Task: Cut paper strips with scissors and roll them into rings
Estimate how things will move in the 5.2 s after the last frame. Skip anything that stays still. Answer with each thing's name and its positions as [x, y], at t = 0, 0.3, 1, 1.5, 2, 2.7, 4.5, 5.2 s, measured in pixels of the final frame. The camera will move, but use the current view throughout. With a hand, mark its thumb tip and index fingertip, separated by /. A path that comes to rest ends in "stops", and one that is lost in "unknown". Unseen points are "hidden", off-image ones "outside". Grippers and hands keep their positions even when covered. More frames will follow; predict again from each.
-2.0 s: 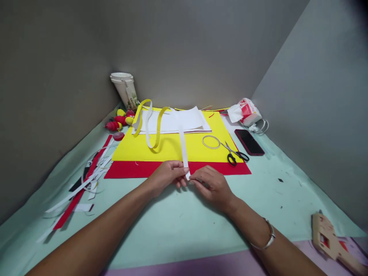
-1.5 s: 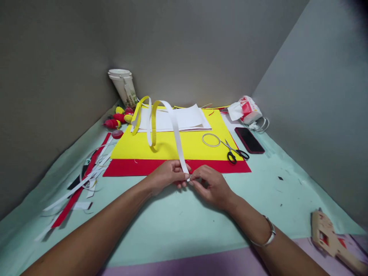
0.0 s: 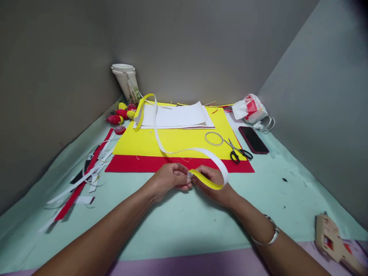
long yellow-and-white paper strip: [167, 152] [171, 150] [180, 131] [188, 133] [165, 131] [171, 141] [174, 151] [173, 151]
left hand: [193, 179]/[188, 174] [194, 184]/[192, 179] [198, 190]/[195, 186] [210, 221]/[204, 214] [195, 192]/[196, 187] [194, 185]/[191, 183] [191, 185]/[189, 179] [192, 184]/[189, 179]
right hand: [193, 181]/[192, 180] [193, 184]/[194, 185] [194, 182]/[193, 166] [196, 176]/[192, 172] [199, 183]/[195, 181] [195, 187]/[195, 189] [191, 183]/[192, 185] [193, 186]/[196, 187]

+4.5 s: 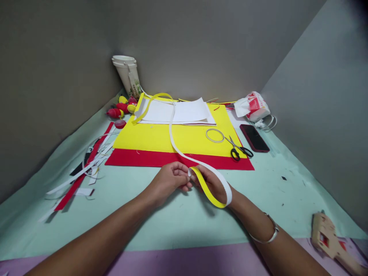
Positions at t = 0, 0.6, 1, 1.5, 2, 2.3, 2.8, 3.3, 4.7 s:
long yellow-and-white paper strip: [174, 146] [173, 146] [174, 147] [178, 119] [172, 121] [174, 112] [164, 118] [165, 122] [168, 126]
left hand: [190, 180]/[189, 174] [191, 179]/[189, 174] [192, 181]/[195, 177] [176, 127]/[181, 133] unknown
right hand: [191, 178]/[191, 180] [192, 181]/[195, 182] [193, 182]/[191, 182] [191, 190]/[193, 190] [192, 191]/[194, 192] [191, 189]/[194, 189] [191, 191]/[194, 191] [196, 179]/[197, 180] [197, 190]/[197, 191]

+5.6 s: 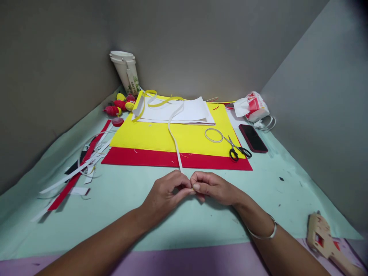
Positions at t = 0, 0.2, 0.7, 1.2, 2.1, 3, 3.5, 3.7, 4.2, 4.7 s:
long yellow-and-white paper strip: [169, 126] [170, 126] [170, 125] [160, 124] [160, 122] [159, 123] stops
left hand: [192, 190]/[192, 192] [193, 191]/[192, 193] [191, 186]/[188, 186] [191, 185]/[196, 181] [190, 180]/[184, 189] [190, 184]/[186, 190] [190, 183]/[185, 189] [190, 182]/[185, 189] [191, 182]/[188, 189] [191, 182]/[186, 192]
right hand: [194, 187]/[195, 191] [193, 188]/[195, 192] [193, 185]/[195, 188] [200, 171]/[200, 175] [192, 185]/[191, 186] [192, 187]/[192, 186] [193, 187]/[191, 189] [192, 188]/[191, 190] [193, 187]/[191, 189] [189, 187]/[191, 186]

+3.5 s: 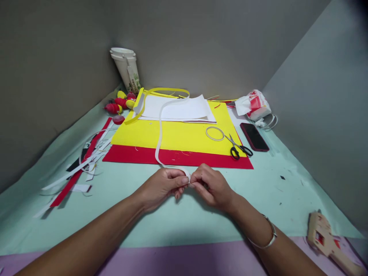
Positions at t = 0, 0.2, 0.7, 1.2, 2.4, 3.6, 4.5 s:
right hand: [194, 185]/[192, 187] [193, 185]/[192, 187] [193, 185]/[192, 187] [190, 185]/[192, 183] [192, 181]/[191, 179] stops

